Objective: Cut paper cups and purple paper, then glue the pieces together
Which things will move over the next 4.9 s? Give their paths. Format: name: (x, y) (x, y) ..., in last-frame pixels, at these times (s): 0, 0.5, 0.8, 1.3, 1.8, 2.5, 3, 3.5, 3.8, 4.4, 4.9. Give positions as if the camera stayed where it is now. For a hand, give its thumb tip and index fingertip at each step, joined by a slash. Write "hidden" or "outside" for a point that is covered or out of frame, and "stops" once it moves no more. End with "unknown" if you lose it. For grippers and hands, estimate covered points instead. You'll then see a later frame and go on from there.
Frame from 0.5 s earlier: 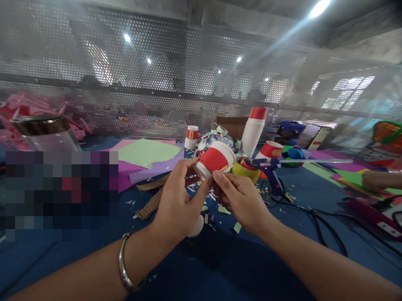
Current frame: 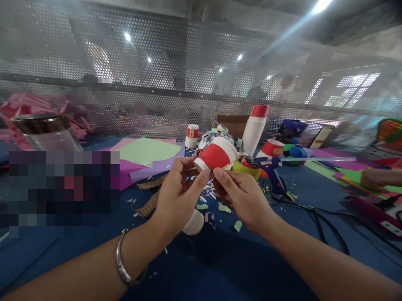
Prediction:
left hand: (210, 170)/(202, 161) (211, 174)/(202, 162) (210, 177)/(201, 162) (208, 166)/(199, 160) (214, 174)/(202, 162) (209, 167)/(196, 155) (213, 173)/(199, 163) stops

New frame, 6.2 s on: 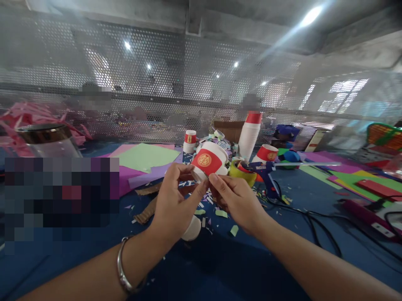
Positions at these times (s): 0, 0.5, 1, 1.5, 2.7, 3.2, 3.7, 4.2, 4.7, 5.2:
red and white paper cup: (209, 160) (212, 159) (194, 169) (204, 169) (265, 135) (276, 135) (265, 155) stops
white paper cup base: (199, 176) (199, 175) (179, 170) (180, 174) (183, 175) (190, 178) (193, 179) (201, 179) (203, 179) (204, 181)
small metal thread snips: hidden hidden (228, 170) (214, 174) (284, 123) (269, 134) (250, 148) (226, 167) hidden hidden
left hand: (209, 181)/(196, 173) (206, 180)/(196, 168) (179, 161)/(176, 165) (181, 164)/(180, 167) (181, 167)/(186, 165) (187, 168)/(194, 167) (188, 170)/(196, 170) (203, 176)/(204, 164) (208, 188)/(208, 168) (208, 191)/(210, 171)
right hand: (210, 175)/(217, 197) (210, 173)/(219, 196) (217, 170)/(226, 182) (209, 176)/(212, 172) (275, 128)/(280, 130) (301, 105)/(308, 120) unknown

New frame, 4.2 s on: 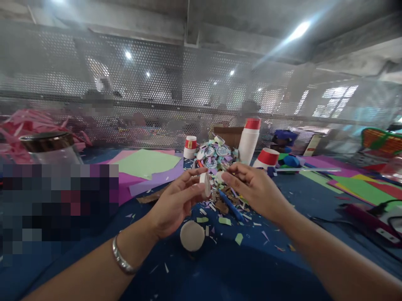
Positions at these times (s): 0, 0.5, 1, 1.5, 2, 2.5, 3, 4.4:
white paper cup base: (205, 185) (207, 185) (208, 187) (208, 187) (206, 186) (208, 188) (210, 190) (214, 209)
small metal thread snips: (230, 172) hidden hidden hidden hidden hidden hidden (231, 184)
left hand: (208, 182)/(208, 170) (212, 194)/(211, 174) (213, 197)/(214, 177) (213, 197)/(215, 178) (209, 195)/(212, 176) (210, 201)/(217, 180) (210, 202)/(218, 181) (227, 205)/(221, 209)
right hand: (222, 175)/(224, 180) (219, 195)/(222, 205) (218, 197)/(225, 210) (218, 199)/(228, 212) (220, 195)/(226, 210) (222, 192)/(229, 210) (222, 194)/(233, 211) (221, 197)/(226, 200)

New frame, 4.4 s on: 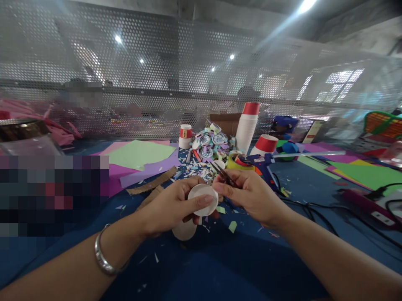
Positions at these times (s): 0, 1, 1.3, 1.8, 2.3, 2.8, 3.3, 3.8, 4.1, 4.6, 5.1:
small metal thread snips: (222, 173) (223, 173) (223, 174) (225, 173) (225, 173) (225, 175) (226, 183) (224, 186) (226, 185) (222, 190) (219, 178)
right hand: (211, 187)/(217, 190) (211, 185)/(214, 187) (210, 187)/(215, 189) (211, 185)/(217, 188) (212, 184)/(219, 188) (211, 185)/(217, 188) (210, 188)/(214, 192) (210, 190)/(212, 193) (212, 190)/(214, 194) (208, 194)/(213, 197) (207, 192)/(212, 194)

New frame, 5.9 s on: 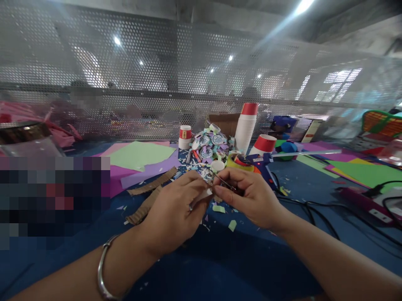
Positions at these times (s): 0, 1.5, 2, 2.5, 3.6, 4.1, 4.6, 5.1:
white paper cup base: (203, 196) (199, 187) (199, 199) (205, 201) (197, 193) (205, 195) stops
small metal thread snips: (226, 184) (222, 185) (222, 184) (223, 175) (224, 187) (225, 190) (222, 190) (221, 190)
left hand: (207, 195)/(210, 204) (211, 186)/(209, 191) (211, 192)/(208, 200) (218, 194)/(212, 201) (206, 189)/(203, 196) (214, 195)/(215, 200) (213, 196)/(216, 201) (211, 195)/(209, 202)
right hand: (213, 189)/(217, 191) (212, 192)/(214, 186) (211, 192)/(215, 193) (215, 187)/(218, 189) (212, 196)/(213, 193) (214, 199)/(215, 194) (214, 199)/(216, 196) (214, 199)/(217, 200)

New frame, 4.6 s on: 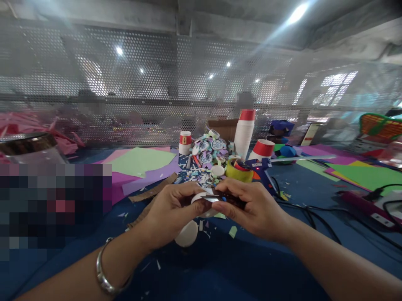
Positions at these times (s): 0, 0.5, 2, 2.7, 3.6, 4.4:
white paper cup base: (205, 203) (202, 203) (200, 202) (202, 192) (208, 188) (205, 194)
small metal thread snips: (222, 196) (221, 196) (211, 184) (213, 177) (224, 175) (222, 181)
left hand: (212, 203)/(215, 208) (211, 201)/(209, 209) (211, 197)/(205, 203) (209, 192)/(206, 200) (205, 210)/(201, 202) (197, 189)/(193, 183)
right hand: (213, 206)/(216, 203) (214, 205)/(217, 206) (211, 188)/(216, 201) (212, 184)/(217, 192) (214, 184)/(216, 186) (210, 187)/(216, 189)

